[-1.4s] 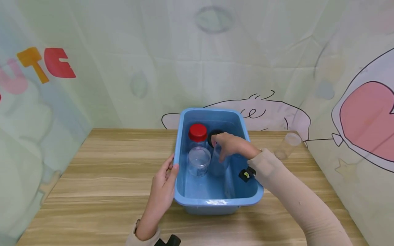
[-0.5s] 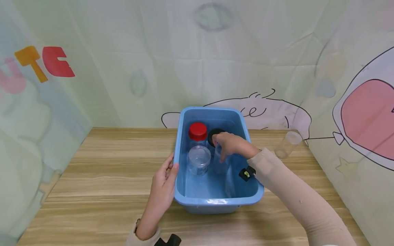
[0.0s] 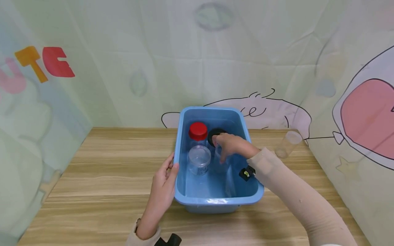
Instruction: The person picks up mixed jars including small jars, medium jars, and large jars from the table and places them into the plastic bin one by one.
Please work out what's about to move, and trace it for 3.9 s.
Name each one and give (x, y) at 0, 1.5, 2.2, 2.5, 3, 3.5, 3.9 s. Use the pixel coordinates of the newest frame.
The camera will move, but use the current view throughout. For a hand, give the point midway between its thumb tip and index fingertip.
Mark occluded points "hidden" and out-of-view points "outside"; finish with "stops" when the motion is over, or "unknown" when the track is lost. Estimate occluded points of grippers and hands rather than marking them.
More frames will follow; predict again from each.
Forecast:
right hand: (209, 155) (211, 143) (216, 134) (220, 128) (228, 123) (238, 123) (244, 124)

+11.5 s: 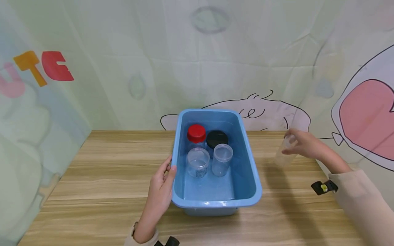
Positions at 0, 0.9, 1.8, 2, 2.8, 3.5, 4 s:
slim clear plastic jar: (287, 151) (287, 151) (287, 149) (287, 147) (287, 140) (277, 137) (267, 136)
right hand: (274, 145) (273, 145) (273, 142) (273, 140) (273, 133) (264, 130) (252, 131)

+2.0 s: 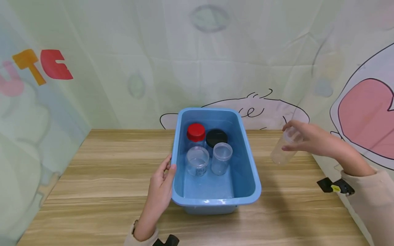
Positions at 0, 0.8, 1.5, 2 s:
slim clear plastic jar: (286, 146) (286, 139) (276, 135) (266, 135)
right hand: (272, 139) (273, 132) (263, 129) (252, 130)

